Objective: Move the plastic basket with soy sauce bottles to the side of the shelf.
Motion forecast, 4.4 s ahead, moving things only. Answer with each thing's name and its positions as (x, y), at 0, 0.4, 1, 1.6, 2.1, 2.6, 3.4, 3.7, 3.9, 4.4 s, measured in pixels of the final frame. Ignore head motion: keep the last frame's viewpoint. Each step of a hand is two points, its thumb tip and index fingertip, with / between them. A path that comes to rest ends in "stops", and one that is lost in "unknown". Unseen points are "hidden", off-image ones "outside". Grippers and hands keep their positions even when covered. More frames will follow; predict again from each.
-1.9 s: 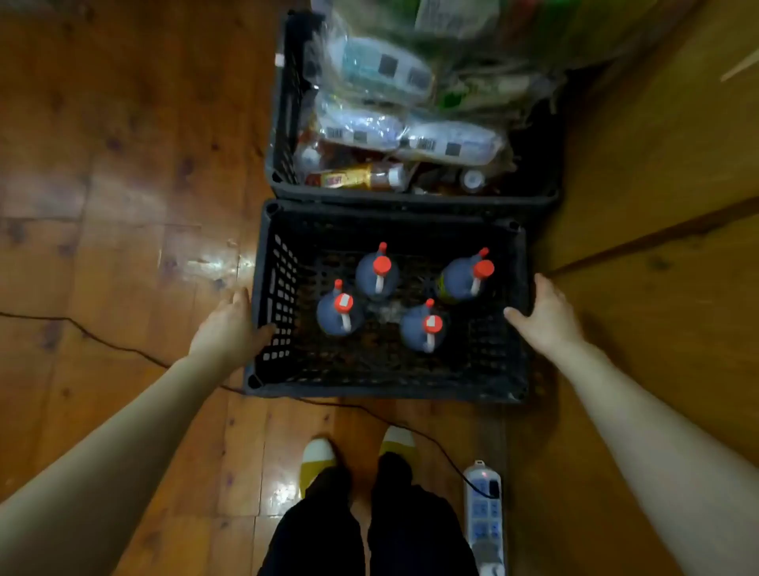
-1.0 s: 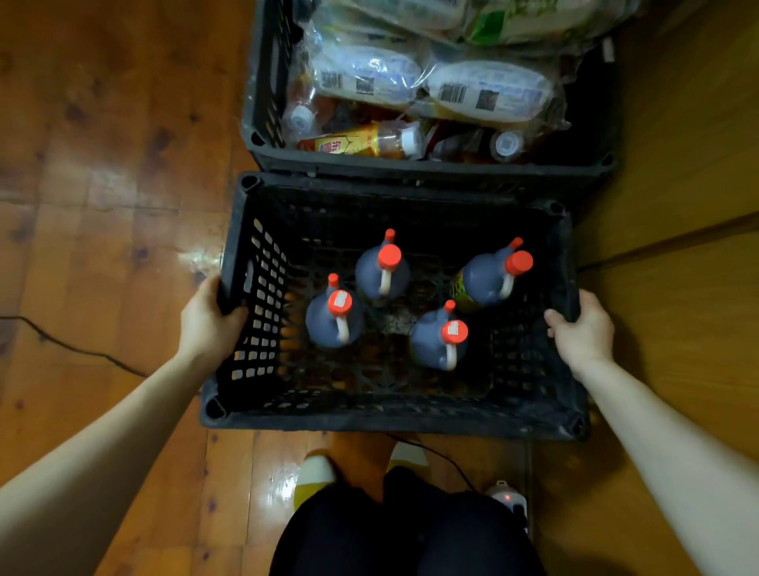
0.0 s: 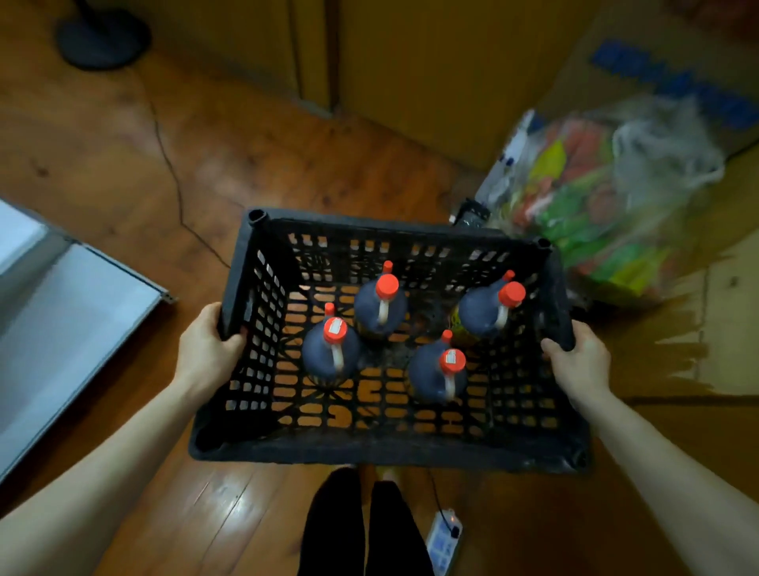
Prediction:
black plastic basket: (394, 347) (284, 385) outside outside hidden outside outside outside outside outside
large red-capped soy sauce jug: (331, 350) (203, 435) outside outside hidden hidden outside outside outside outside
large red-capped soy sauce jug: (438, 372) (340, 403) outside outside hidden hidden outside outside outside outside
large red-capped soy sauce jug: (381, 306) (242, 350) outside hidden hidden hidden outside outside outside outside
large red-capped soy sauce jug: (484, 310) (363, 301) outside hidden hidden hidden outside outside outside outside
left hand: (242, 326)/(230, 299) (38, 482)/(6, 456) outside unknown
right hand: (545, 336)/(550, 323) (445, 284)/(443, 273) outside outside unknown

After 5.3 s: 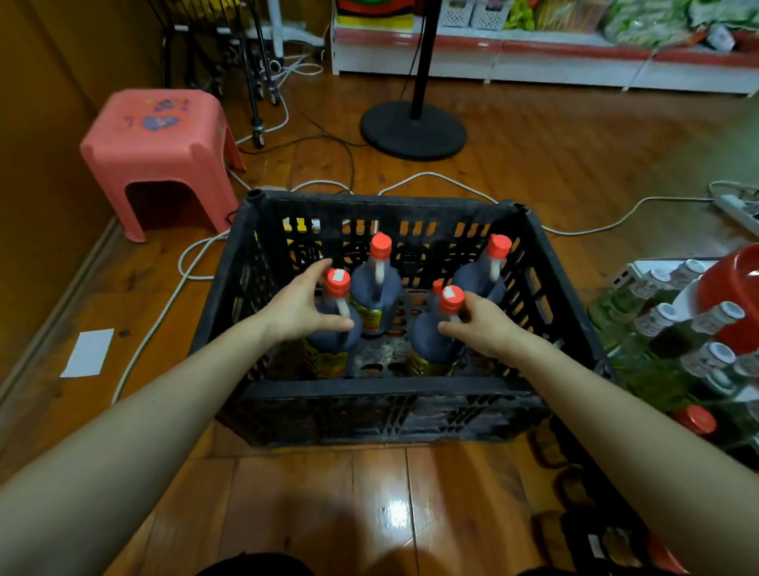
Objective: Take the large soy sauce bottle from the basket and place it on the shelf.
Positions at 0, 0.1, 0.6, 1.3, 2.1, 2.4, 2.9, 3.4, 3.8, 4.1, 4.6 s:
large red-capped soy sauce jug: (333, 328) (335, 327) (325, 329) (331, 239) hidden hidden hidden hidden hidden hidden hidden
large red-capped soy sauce jug: (436, 336) (437, 335) (435, 332) (501, 212) hidden hidden hidden hidden hidden hidden hidden
left hand: (355, 322)/(332, 259) (357, 320)/(343, 270) (334, 314)/(324, 285) (335, 220)/(327, 192) unknown
right hand: (435, 322)/(441, 307) (441, 321)/(440, 305) (434, 323)/(449, 315) (501, 247)/(514, 243) unknown

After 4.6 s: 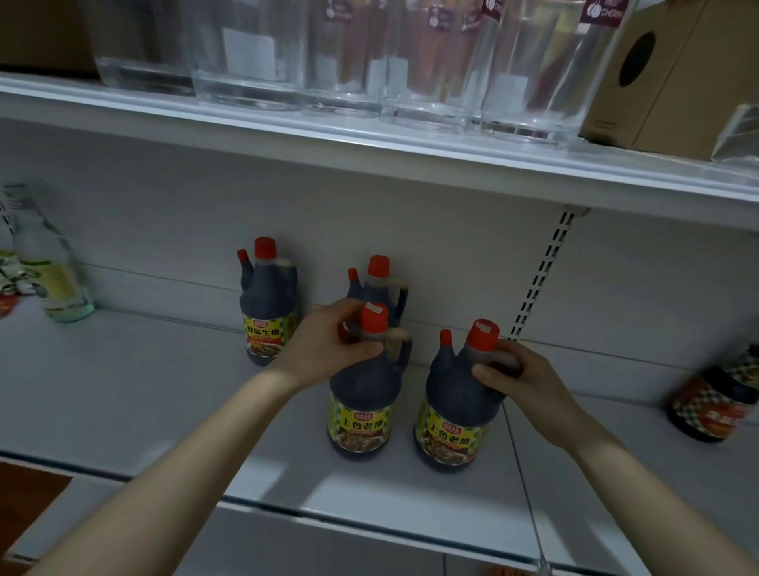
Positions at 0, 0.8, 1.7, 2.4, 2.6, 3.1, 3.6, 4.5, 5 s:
large red-capped soy sauce jug: (364, 386) (359, 365) (358, 366) (361, 365) (361, 364) (362, 361) (366, 360) (363, 344) (363, 344)
large red-capped soy sauce jug: (460, 397) (443, 351) (435, 331) (431, 330) (431, 330) (432, 330) (432, 331) (432, 331) hidden
left hand: (383, 342)/(377, 316) (384, 403)/(345, 342) (381, 404)/(348, 343) (380, 404)/(347, 345) (373, 410)/(350, 350) (372, 409)/(345, 349) (370, 418)/(346, 353) (311, 554)/(265, 479) outside
right hand: (472, 367)/(469, 346) (426, 392)/(448, 350) (423, 369)/(437, 344) (420, 366)/(432, 340) (417, 365)/(432, 340) (416, 364)/(442, 344) (377, 392)/(377, 370) (377, 472)/(388, 430) outside

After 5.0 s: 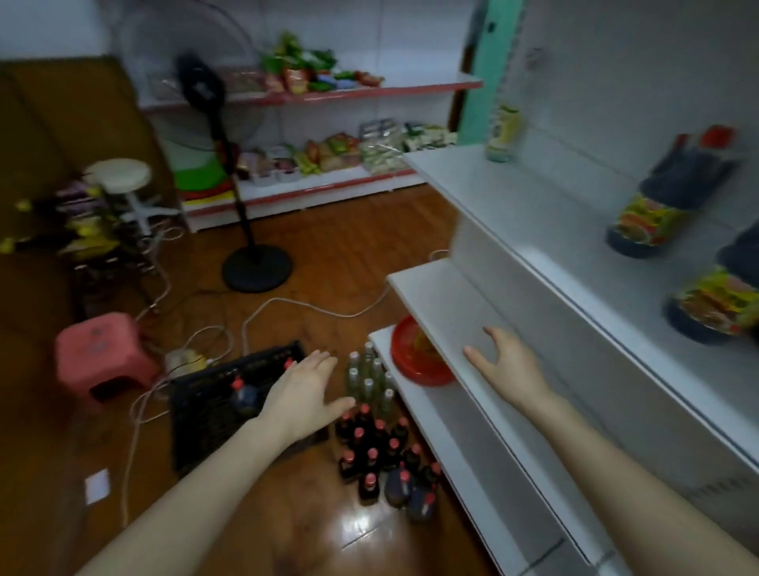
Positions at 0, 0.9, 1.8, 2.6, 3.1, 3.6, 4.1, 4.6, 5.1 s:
large red-capped soy sauce jug: (244, 398) (244, 398) (240, 397) (245, 399) (246, 398) (220, 372) (192, 284) (268, 232) (533, 267)
large red-capped soy sauce jug: hidden (234, 341) (283, 380) (274, 389) (275, 389) (263, 369) (254, 288) (319, 268) (696, 365)
left hand: (359, 394)/(338, 346) (194, 369)/(179, 353) (242, 403)/(230, 380) (252, 408)/(237, 380) (255, 407)/(240, 383) (232, 382)/(210, 360) (208, 302)/(184, 268) (275, 255)/(271, 194) (551, 302)/(540, 231)
right hand: (467, 348)/(485, 326) (260, 337)/(280, 323) (280, 378)/(292, 370) (278, 387)/(280, 376) (274, 387)/(277, 377) (269, 368)/(270, 361) (265, 287)/(266, 275) (352, 268)/(360, 254) (733, 360)/outside

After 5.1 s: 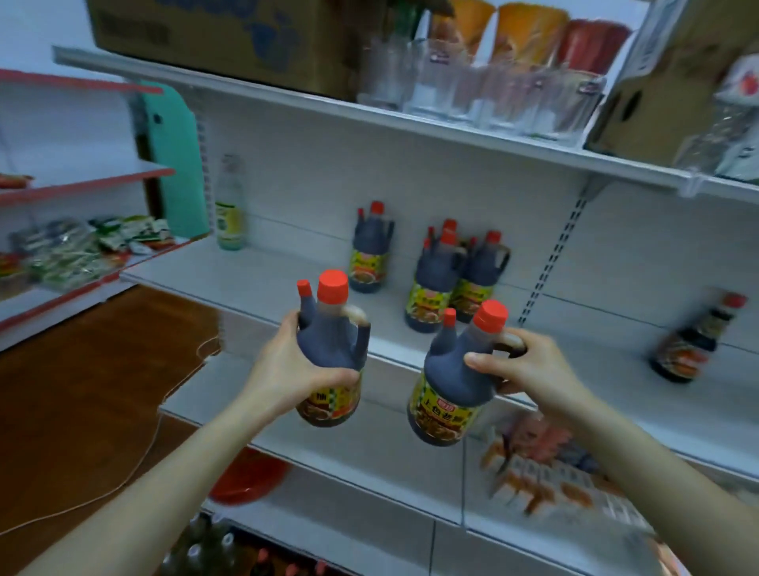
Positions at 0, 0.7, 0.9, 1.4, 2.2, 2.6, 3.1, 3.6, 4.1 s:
large red-capped soy sauce jug: (330, 353) (428, 299) stops
large red-capped soy sauce jug: (455, 378) (506, 302) (494, 303) (494, 303) (483, 293) (478, 292) (477, 295) (479, 295) (481, 287)
left hand: (359, 376)/(320, 322) (451, 312)/(420, 279) (446, 314)/(418, 278) (448, 319)/(410, 274) (438, 325)/(409, 278) (439, 326)/(408, 280) (441, 328)/(412, 280) (429, 332)/(415, 281) (427, 337)/(415, 293)
right hand: (463, 359)/(470, 345) (507, 285)/(514, 276) (496, 288)/(499, 279) (497, 307)/(511, 295) (476, 308)/(487, 291) (470, 311)/(485, 289) (462, 326)/(490, 307) (464, 324)/(485, 306) (440, 323)/(443, 310)

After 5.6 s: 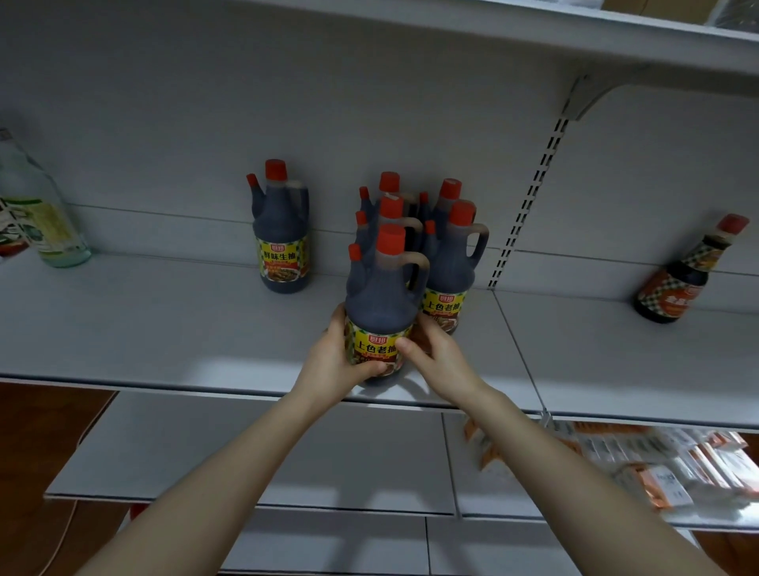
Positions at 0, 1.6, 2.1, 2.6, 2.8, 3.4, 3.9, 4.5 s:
left hand: (388, 362)/(357, 300) outside unknown
right hand: (396, 338)/(399, 307) outside outside outside outside outside outside outside

